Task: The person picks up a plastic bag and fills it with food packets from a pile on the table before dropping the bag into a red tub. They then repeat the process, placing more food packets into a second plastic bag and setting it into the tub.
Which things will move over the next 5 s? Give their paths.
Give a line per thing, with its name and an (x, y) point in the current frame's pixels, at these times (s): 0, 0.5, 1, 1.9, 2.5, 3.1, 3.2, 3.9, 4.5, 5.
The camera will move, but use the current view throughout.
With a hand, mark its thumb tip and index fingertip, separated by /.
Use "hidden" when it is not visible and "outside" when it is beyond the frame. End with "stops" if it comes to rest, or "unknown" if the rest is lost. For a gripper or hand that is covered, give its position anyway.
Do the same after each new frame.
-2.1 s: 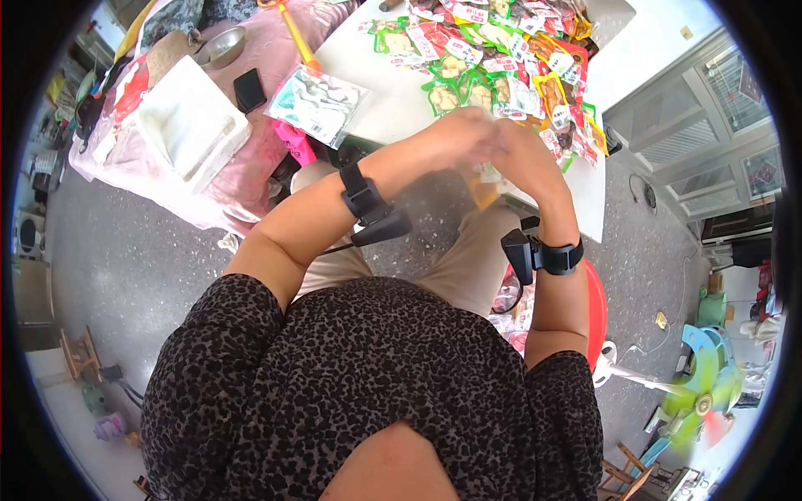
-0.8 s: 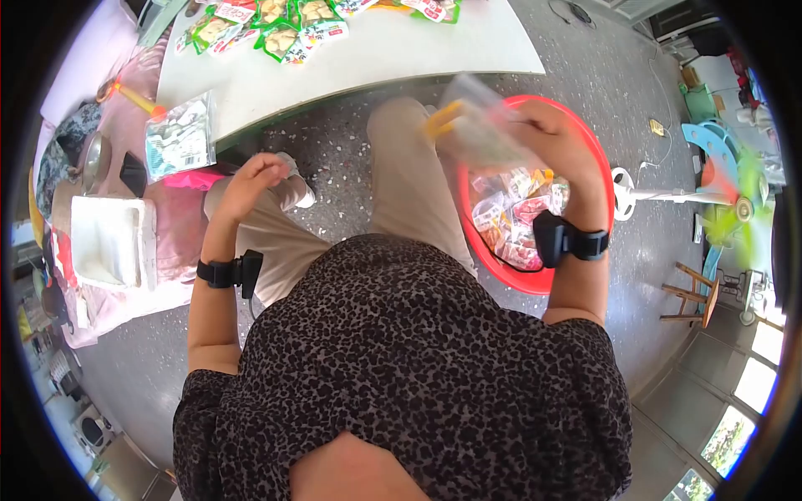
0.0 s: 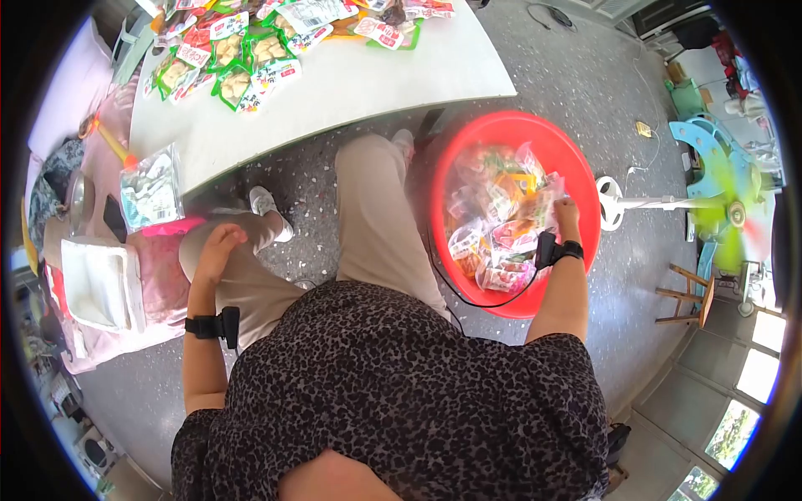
clear zip plastic bag: hidden hidden hidden hidden (95, 279) (237, 239) (239, 243) (227, 245) (258, 184) (312, 57)
left hand: (236, 234)/(240, 231) (239, 230)/(242, 227) (233, 237)/(237, 231) (111, 293)/(106, 293) (99, 274)/(102, 277) (232, 230)/(241, 222) (231, 231)/(242, 224) (241, 238)/(248, 239) (235, 207)/(237, 207) (303, 89)/(309, 92)
right hand: (556, 201)/(557, 206) (483, 146)/(483, 149) (403, 142)/(405, 133) (341, 163)/(338, 156) (338, 164)/(334, 154) (238, 219)/(237, 216) (241, 221)/(240, 217) (245, 251)/(237, 236) (278, 165)/(279, 164) (296, 80)/(298, 72)

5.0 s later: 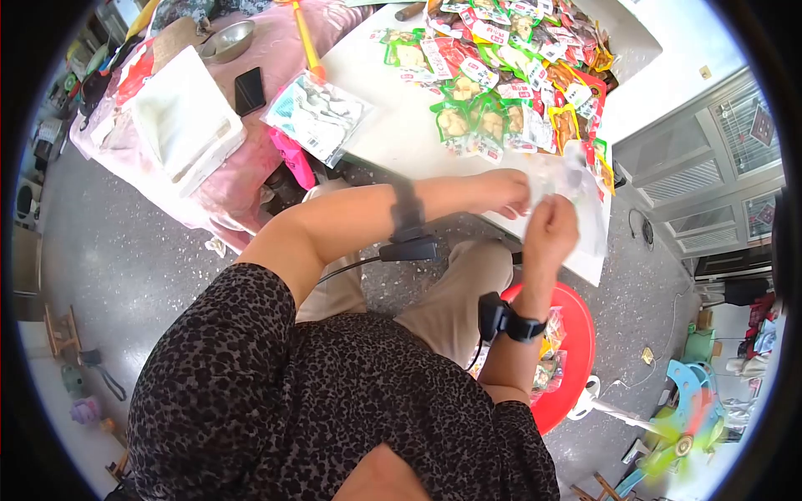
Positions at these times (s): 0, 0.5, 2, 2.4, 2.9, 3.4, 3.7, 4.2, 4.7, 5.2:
clear zip plastic bag: (566, 200) (522, 182) (508, 180) (503, 180) (507, 184) (510, 185) (510, 187) (513, 182) (512, 186) (505, 188)
green food packet: (452, 125) (452, 125) (447, 172) (450, 185) (458, 185) (498, 182) (515, 192) (528, 194) stops
green food packet: (490, 127) (490, 127) (490, 127) (490, 127) (490, 127) (490, 127) (490, 127) (490, 127) (486, 129) (435, 164)
left hand: (528, 199)/(528, 203) (447, 140)/(442, 139) (438, 152)/(439, 153) (450, 167)/(449, 168) (455, 177)/(457, 178) (462, 179)/(455, 177) (466, 190)/(466, 184) (465, 161)/(464, 155) (468, 128)/(467, 123) (417, 148)/(421, 140)
right hand: (547, 202)/(550, 197) (501, 164)/(501, 165) (491, 167)/(491, 166) (481, 174)/(483, 178) (482, 172)/(484, 175) (479, 172)/(479, 173) (478, 171)/(478, 172) (500, 173)/(500, 171) (490, 175)/(491, 171) (485, 172)/(486, 171)

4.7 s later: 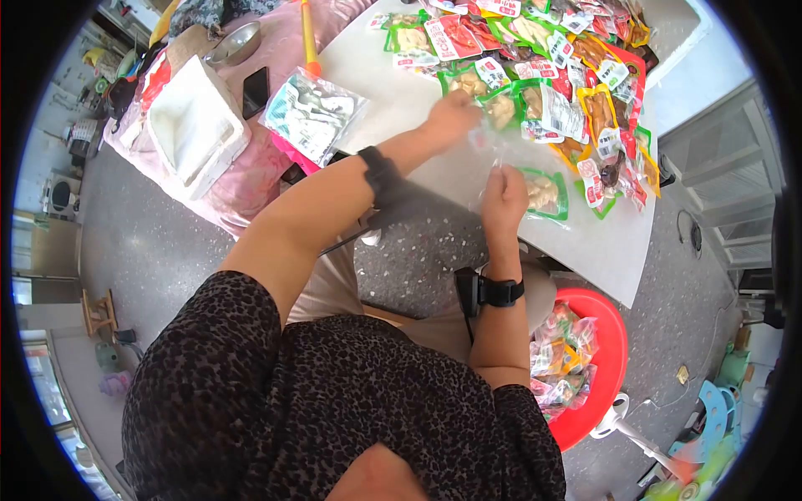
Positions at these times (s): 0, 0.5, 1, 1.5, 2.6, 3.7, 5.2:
clear zip plastic bag: (524, 185) (512, 188) (503, 188) (504, 191) (495, 187) (495, 181) (482, 190)
green food packet: (544, 194) (538, 197) (529, 196) (529, 196) (518, 198) (513, 194) (512, 203)
green food packet: (496, 116) (417, 164) (444, 179) (493, 179) (487, 174) (495, 156) (485, 174)
green food packet: (472, 81) (472, 81) (472, 81) (472, 81) (472, 81) (473, 81) (382, 165)
left hand: (472, 115)/(472, 110) (395, 146)/(403, 135) (434, 164)/(440, 155) (468, 198)/(474, 190) (466, 181)/(483, 187) (471, 90)/(463, 65) (357, 161)/(377, 149)
right hand: (495, 172)/(497, 167) (486, 170)/(489, 168) (464, 169)/(470, 173) (457, 175)/(465, 178) (461, 190)/(463, 183) (462, 180)/(464, 180) (460, 178)/(463, 173)

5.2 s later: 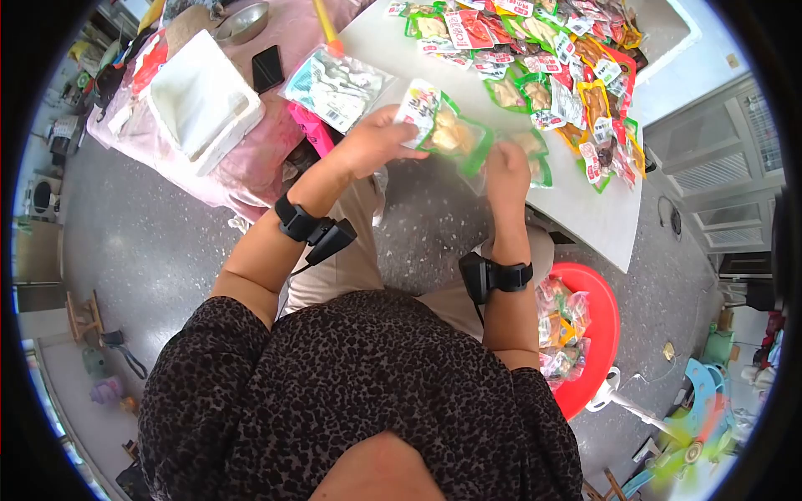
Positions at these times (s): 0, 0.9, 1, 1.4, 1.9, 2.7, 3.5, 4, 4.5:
clear zip plastic bag: (514, 160) (508, 163) (509, 164) (513, 164) (520, 169) (525, 166) (499, 141) (511, 142) (532, 116)
green food packet: (445, 129) (457, 155) (460, 158) (500, 164) (523, 172) (529, 167) hidden hidden hidden
left hand: (415, 125)/(429, 118) (450, 171)/(460, 166) (460, 173)/(469, 169) (474, 189)/(470, 186) (488, 196)/(497, 180) (490, 181)/(497, 169) (496, 106)/(487, 109) (512, 102)/(511, 104) (515, 82)/(517, 81)
right hand: (495, 149)/(497, 146) (474, 161)/(480, 162) (471, 160)/(477, 161) (473, 161)/(478, 161) (480, 159)/(484, 158) (485, 143)/(493, 133) (541, 115)/(544, 107) (550, 128)/(554, 116) (573, 104)/(576, 91)

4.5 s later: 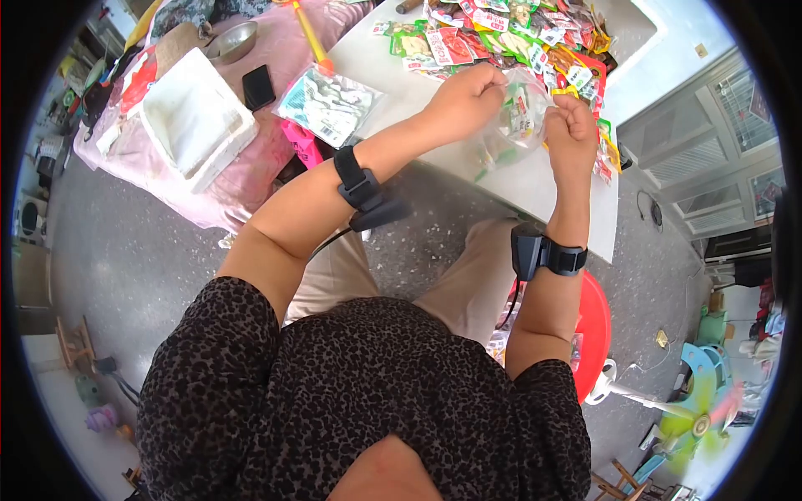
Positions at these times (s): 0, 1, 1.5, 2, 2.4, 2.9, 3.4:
clear zip plastic bag: (514, 123) (444, 146) (459, 137) (451, 140) (462, 122) (465, 110) (475, 126)
green food packet: hidden hidden hidden (455, 163) (477, 157) (473, 154) (473, 163)
left hand: (498, 94)/(500, 92) (427, 103)/(429, 104) (458, 91)/(461, 90) (457, 94)/(458, 96) (427, 75)/(428, 68) (455, 124)/(454, 109) (451, 132)/(459, 115)
right hand: (550, 109)/(552, 98) (457, 129)/(459, 115) (487, 133)/(486, 132) (478, 150)/(479, 144) (493, 134)/(498, 139) (497, 131)/(492, 130) (509, 138)/(501, 137)

